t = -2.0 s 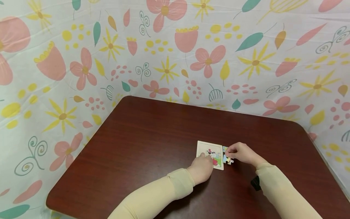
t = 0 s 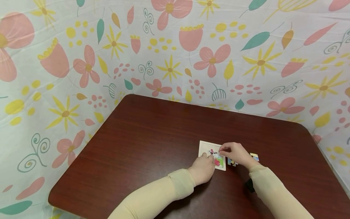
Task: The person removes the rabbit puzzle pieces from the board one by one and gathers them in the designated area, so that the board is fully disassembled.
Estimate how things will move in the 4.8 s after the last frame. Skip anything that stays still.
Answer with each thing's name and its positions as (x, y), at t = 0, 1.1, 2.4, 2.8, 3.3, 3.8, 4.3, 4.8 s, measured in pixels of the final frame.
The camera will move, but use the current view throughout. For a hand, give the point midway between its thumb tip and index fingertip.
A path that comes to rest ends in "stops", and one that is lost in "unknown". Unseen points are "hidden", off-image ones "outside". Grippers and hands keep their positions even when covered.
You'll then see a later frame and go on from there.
rabbit face puzzle piece: (212, 152) (212, 152) (212, 152) (212, 152) (214, 151) (218, 153) (226, 156) (233, 160)
right hand: (225, 152) (216, 151) (218, 150) (217, 149) (218, 147) (223, 147) (230, 149) (237, 154)

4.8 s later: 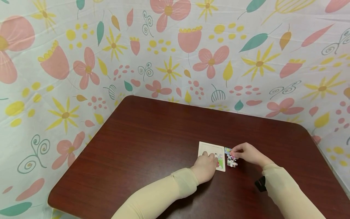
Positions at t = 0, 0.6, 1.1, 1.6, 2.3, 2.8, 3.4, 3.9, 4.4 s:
rabbit face puzzle piece: (232, 161) (243, 166) (245, 166) (246, 168) stops
right hand: (236, 155) (247, 160) (248, 160) (249, 161) (238, 154) (223, 155) stops

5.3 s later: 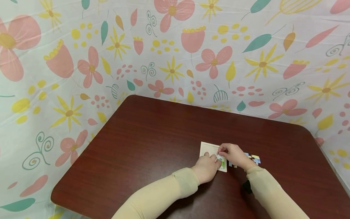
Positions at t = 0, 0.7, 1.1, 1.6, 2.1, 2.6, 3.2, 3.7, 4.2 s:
white and pale green puzzle piece: (220, 157) (223, 157) (230, 160) (245, 165) (254, 169) (259, 172) stops
right hand: (225, 154) (229, 153) (234, 155) (249, 160) (259, 165) (263, 167) (261, 168) (259, 164) (234, 156)

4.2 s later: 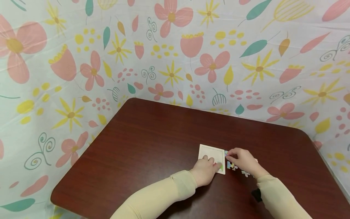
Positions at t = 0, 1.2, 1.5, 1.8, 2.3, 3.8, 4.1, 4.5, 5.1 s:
green corner puzzle piece: hidden hidden hidden hidden (203, 161) (204, 161) (205, 161) (209, 159) (226, 164)
left hand: (222, 167) (221, 177) (221, 178) (221, 178) (221, 179) stops
right hand: (232, 158) (209, 157) (209, 158) (209, 158) (210, 159) (211, 158) (212, 157) (216, 154) (233, 158)

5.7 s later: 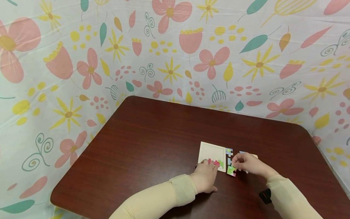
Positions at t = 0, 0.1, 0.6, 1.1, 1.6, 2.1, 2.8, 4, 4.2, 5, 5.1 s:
right hand: (238, 165) (238, 167) (239, 170) (239, 171) (238, 170) (230, 164) (212, 156) (214, 158) stops

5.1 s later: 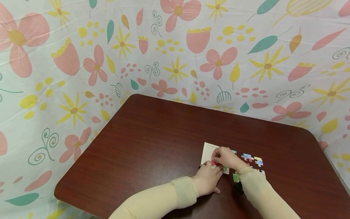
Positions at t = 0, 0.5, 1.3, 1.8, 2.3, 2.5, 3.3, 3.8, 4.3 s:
red-pink puzzle piece: (214, 164) (215, 164) (217, 160) (220, 160) (230, 163) (234, 167) (248, 179) (252, 183) (252, 185)
right hand: (218, 160) (218, 159) (221, 156) (224, 155) (233, 158) (237, 162) (251, 174) (254, 178) (255, 180)

